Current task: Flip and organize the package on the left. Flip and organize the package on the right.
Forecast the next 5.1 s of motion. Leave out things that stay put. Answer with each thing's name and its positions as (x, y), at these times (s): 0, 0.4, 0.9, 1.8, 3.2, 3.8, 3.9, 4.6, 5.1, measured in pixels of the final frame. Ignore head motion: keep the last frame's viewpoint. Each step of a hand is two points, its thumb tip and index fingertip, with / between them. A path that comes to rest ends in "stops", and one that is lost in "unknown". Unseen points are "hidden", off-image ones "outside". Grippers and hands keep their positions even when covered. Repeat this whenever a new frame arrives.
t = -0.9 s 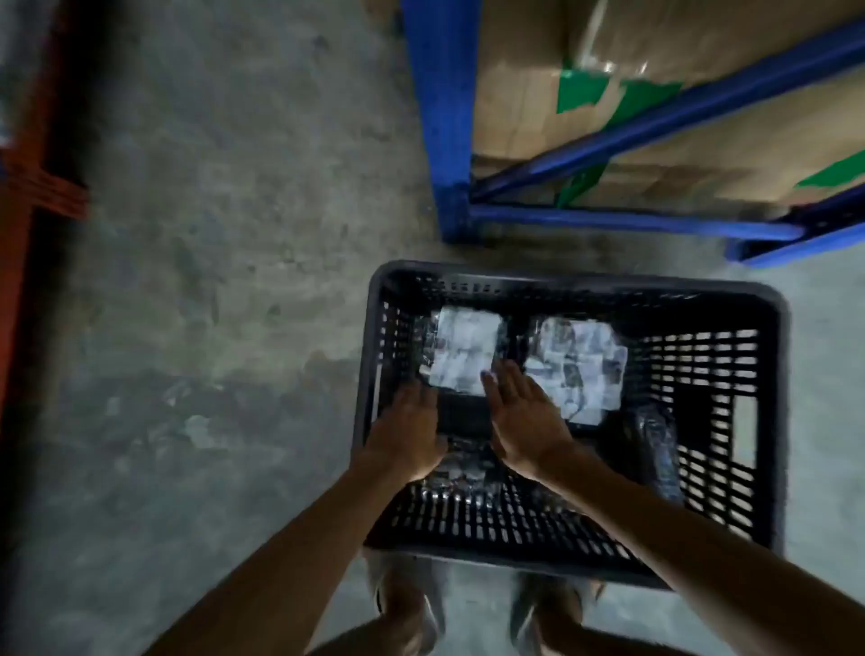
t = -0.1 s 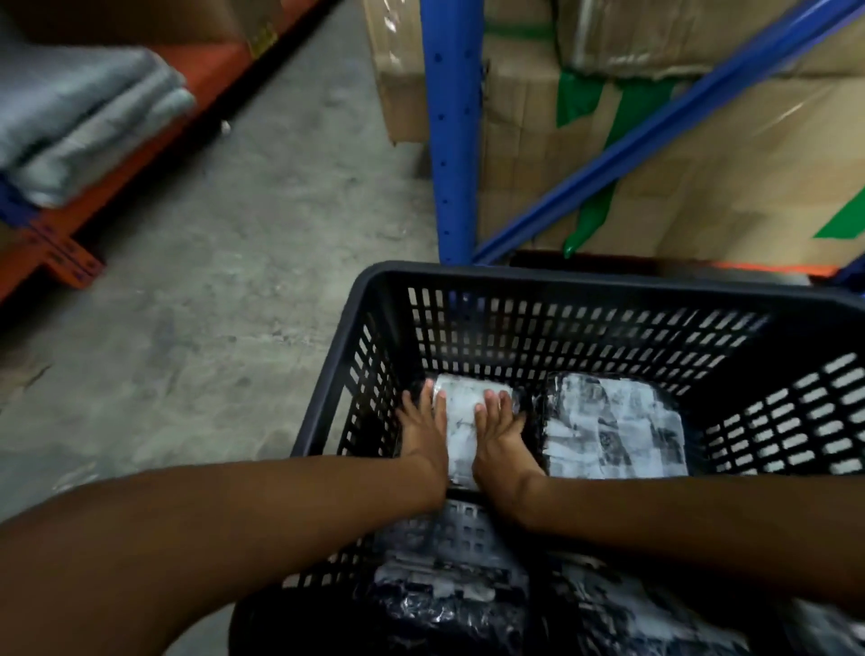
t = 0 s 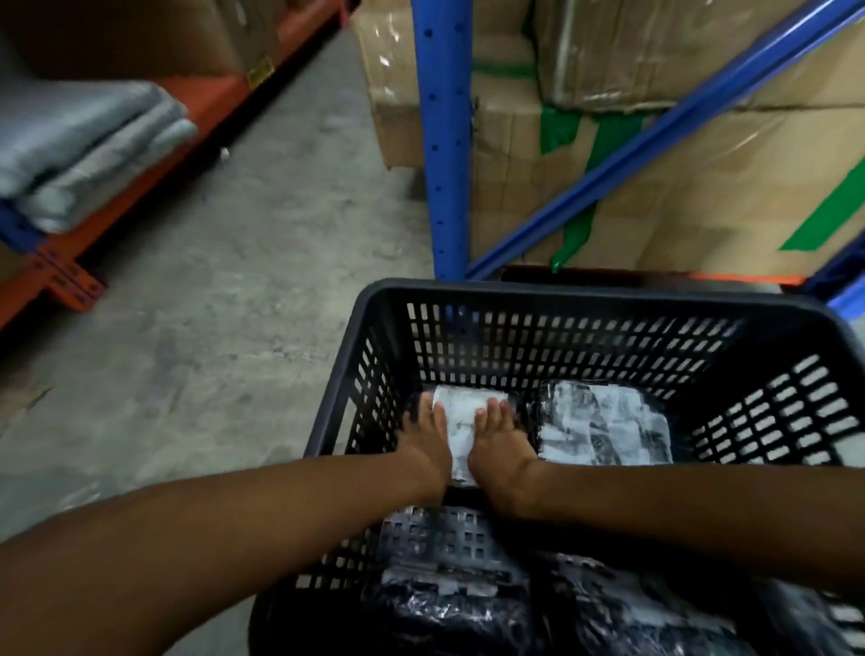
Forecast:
small black wrapped package with white label: (462, 433) (469, 461) (460, 450) (455, 487) (455, 487) hidden hidden hidden hidden
black wrapped package with printed QR label: (453, 606) (453, 606) (453, 606) (464, 614) (462, 427) (526, 419) (526, 419) (526, 419) hidden
large black wrapped package with white label: (604, 430) (604, 430) (604, 430) (604, 430) (604, 430) (601, 450) (600, 450) (571, 456) (478, 418)
left hand: (426, 482)/(438, 402) (454, 408)/(442, 416) (446, 417)/(388, 365) (454, 607)/(428, 606) (446, 411)/(445, 400) (561, 494)/(574, 411) (555, 496)/(574, 412) (561, 409)/(539, 408) (456, 385)/(419, 380)
right hand: (481, 460)/(479, 408) (500, 415)/(498, 383) (486, 404)/(490, 418) (478, 630)/(453, 582) (487, 423)/(510, 385) (623, 521)/(628, 425) (622, 493)/(630, 422) (585, 428)/(577, 427) (484, 376)/(525, 376)

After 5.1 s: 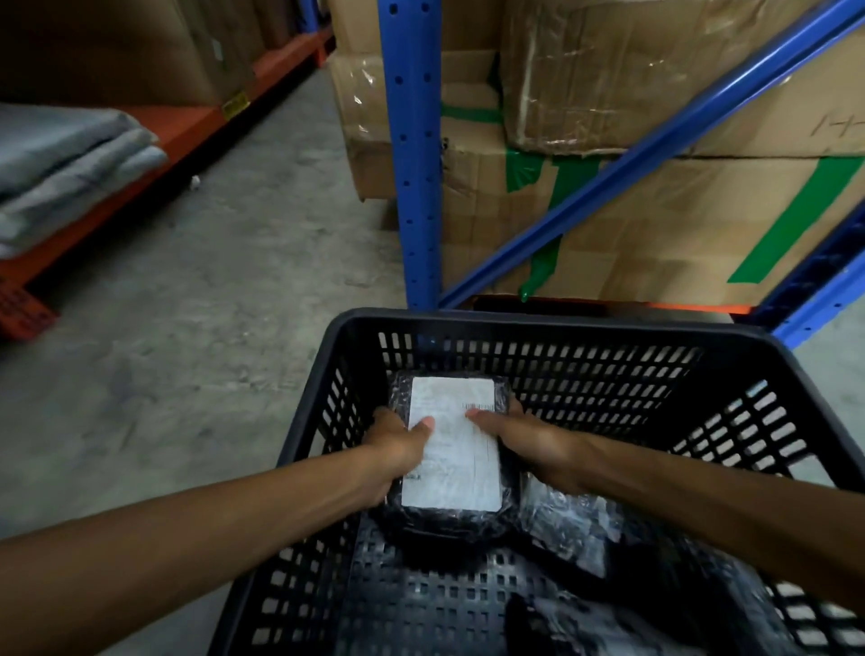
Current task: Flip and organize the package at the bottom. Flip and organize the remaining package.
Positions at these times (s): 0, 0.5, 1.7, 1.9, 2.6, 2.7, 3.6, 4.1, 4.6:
black wrapped package with creased label: (568, 521) (581, 503) (628, 476) (625, 524) (584, 492) (584, 491) (608, 512) (608, 512) hidden
black package with wide white label: (595, 629) (595, 629) (595, 629) (595, 629) (595, 629) (595, 629) (625, 649) (631, 508) (588, 472)
left hand: (428, 413)/(391, 407) (555, 570)/(566, 496) (605, 358)/(583, 403) (594, 410)/(553, 424) (565, 486)/(528, 469) (565, 484)/(516, 456) outside (601, 468)/(590, 457) (567, 462)/(517, 421)
right hand: (456, 403)/(498, 402) (605, 571)/(606, 452) (651, 381)/(638, 405) (617, 441)/(614, 461) (590, 475)/(590, 463) (595, 475)/(603, 460) outside/(656, 647) (650, 463)/(627, 473) (589, 437)/(615, 443)

